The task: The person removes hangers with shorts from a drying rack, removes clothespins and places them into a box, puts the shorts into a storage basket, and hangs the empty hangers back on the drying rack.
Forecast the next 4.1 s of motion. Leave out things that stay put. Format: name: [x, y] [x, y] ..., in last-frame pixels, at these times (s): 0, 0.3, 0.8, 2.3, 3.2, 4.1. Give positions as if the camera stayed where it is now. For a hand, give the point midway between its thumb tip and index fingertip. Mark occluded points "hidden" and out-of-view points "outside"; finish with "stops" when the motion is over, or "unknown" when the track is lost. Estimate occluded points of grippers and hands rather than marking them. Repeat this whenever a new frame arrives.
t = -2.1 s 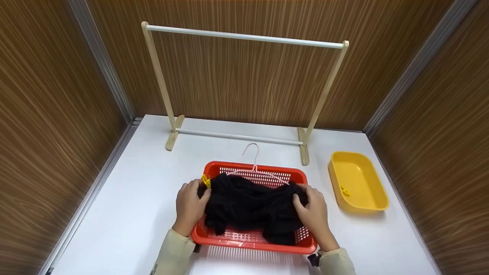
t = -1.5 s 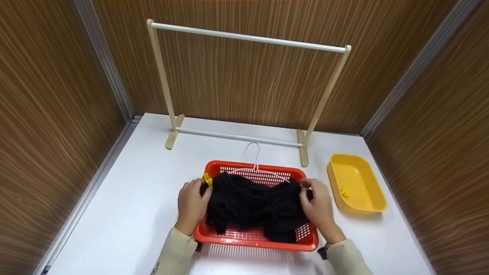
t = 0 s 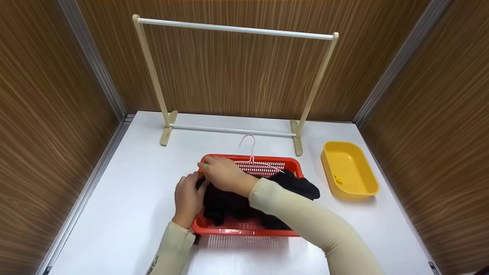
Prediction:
yellow clothespin: [205, 175] [206, 176] [208, 175] [289, 171] [298, 170] [298, 170]
right hand: [205, 167] [211, 170] [218, 172] [298, 170] [306, 170] [307, 171]

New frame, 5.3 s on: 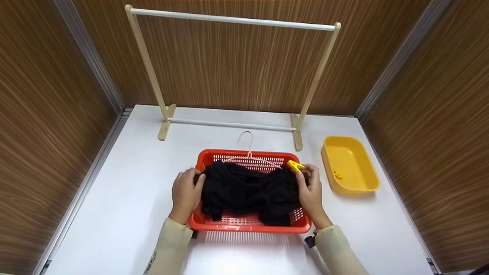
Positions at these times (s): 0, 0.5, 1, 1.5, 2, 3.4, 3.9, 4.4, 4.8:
yellow clothespin: [296, 166] [294, 167] [322, 159] [363, 159] [353, 169] stops
right hand: [304, 167] [303, 167] [330, 160] [365, 151] [310, 167] [298, 177] stops

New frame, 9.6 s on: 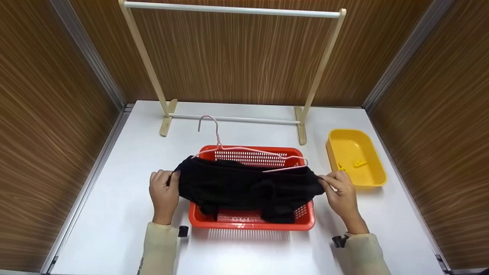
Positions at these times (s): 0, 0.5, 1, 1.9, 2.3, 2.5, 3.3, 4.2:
pink wire hanger: [221, 151] [228, 149] [248, 151] [255, 154] [255, 154] [255, 154] [259, 160] [259, 160]
left hand: [183, 173] [193, 174] [207, 175] [211, 175] [211, 175] [212, 174] [214, 174] [218, 169]
right hand: [323, 177] [309, 180] [283, 188] [277, 194] [282, 197] [289, 196] [295, 168] [296, 168]

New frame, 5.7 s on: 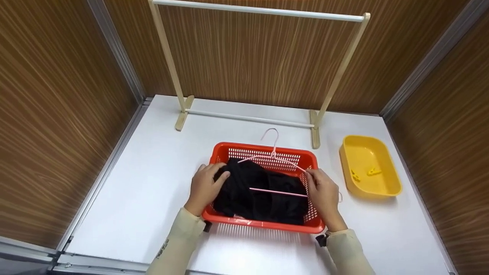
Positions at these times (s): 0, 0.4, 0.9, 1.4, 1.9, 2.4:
pink wire hanger: [273, 160] [273, 159] [273, 159] [274, 159] [281, 157] [310, 155]
left hand: [232, 166] [229, 167] [230, 165] [228, 164] [218, 162] [212, 163]
right hand: [309, 170] [309, 170] [309, 170] [311, 170] [318, 169] [344, 170]

